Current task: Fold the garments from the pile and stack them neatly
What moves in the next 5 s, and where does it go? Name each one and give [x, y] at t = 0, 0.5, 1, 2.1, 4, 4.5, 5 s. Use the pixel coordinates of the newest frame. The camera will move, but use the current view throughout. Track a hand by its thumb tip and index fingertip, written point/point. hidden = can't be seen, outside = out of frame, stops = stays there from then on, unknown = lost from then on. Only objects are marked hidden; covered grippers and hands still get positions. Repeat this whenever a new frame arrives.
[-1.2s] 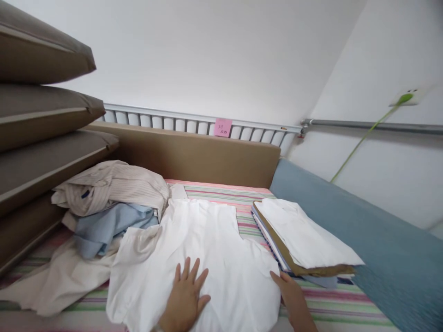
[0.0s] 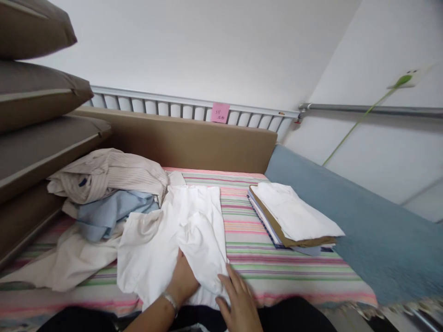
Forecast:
white blouse with black collar: [186, 247] [189, 249] [189, 249] [185, 247] [196, 227] [201, 228] [195, 234]
left hand: [207, 262]/[214, 248] [171, 258]/[175, 244] [196, 260]/[199, 242] [125, 247]/[126, 254] unknown
right hand: [226, 296]/[219, 277] [241, 291]/[231, 283] [211, 274]/[208, 255] [186, 266]/[184, 250] [181, 204]/[178, 197] [187, 186]/[189, 189] [189, 218]/[190, 215]

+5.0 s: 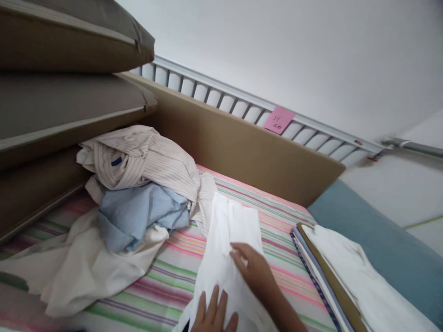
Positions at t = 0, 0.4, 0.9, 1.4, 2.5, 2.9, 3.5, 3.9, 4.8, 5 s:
white blouse with black collar: [230, 272] [231, 286] [226, 280] [230, 278] [230, 278] [230, 278] outside [240, 301] [233, 295] [235, 305]
left hand: [224, 323]/[237, 312] outside/[238, 330] outside outside [199, 314]/[229, 329] outside/[232, 327] outside [243, 279]/[238, 293] unknown
right hand: [232, 251]/[230, 243] [262, 269]/[257, 272] [252, 261]/[243, 248] [228, 299]/[220, 285] outside outside outside [282, 289]/[265, 298] [276, 306]/[267, 300] [277, 314]/[271, 301]

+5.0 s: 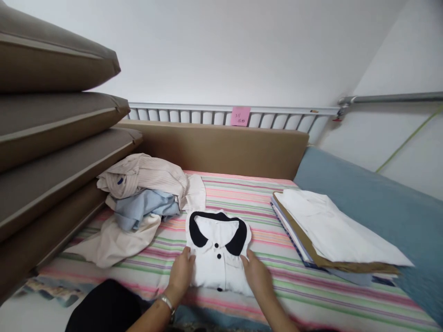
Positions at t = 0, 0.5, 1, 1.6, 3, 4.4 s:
left hand: [192, 254]/[192, 249] [188, 263]/[185, 256] [222, 308]/[225, 272] [204, 241]/[207, 236] [202, 214]/[202, 214] [214, 238]/[222, 231]
right hand: [245, 254]/[245, 250] [246, 267]/[247, 263] [229, 290]/[223, 269] [248, 231]/[244, 225] [244, 221]/[241, 219] [241, 227]/[238, 220]

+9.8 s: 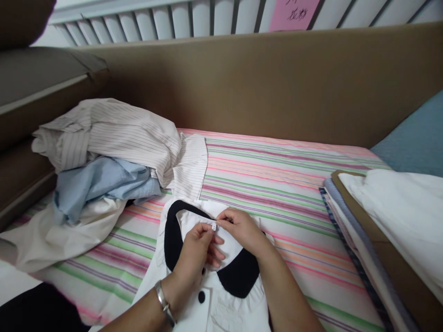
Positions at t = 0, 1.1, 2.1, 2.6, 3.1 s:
white blouse with black collar: [209, 291] [209, 291] [200, 299] [195, 288] outside
left hand: [217, 227]/[213, 232] [218, 226]/[214, 231] [138, 268]/[143, 268] [170, 257]/[172, 254] [278, 297]/[251, 271]
right hand: [218, 220]/[217, 224] [218, 220]/[217, 224] [282, 305]/[271, 282] [237, 323]/[235, 288] unknown

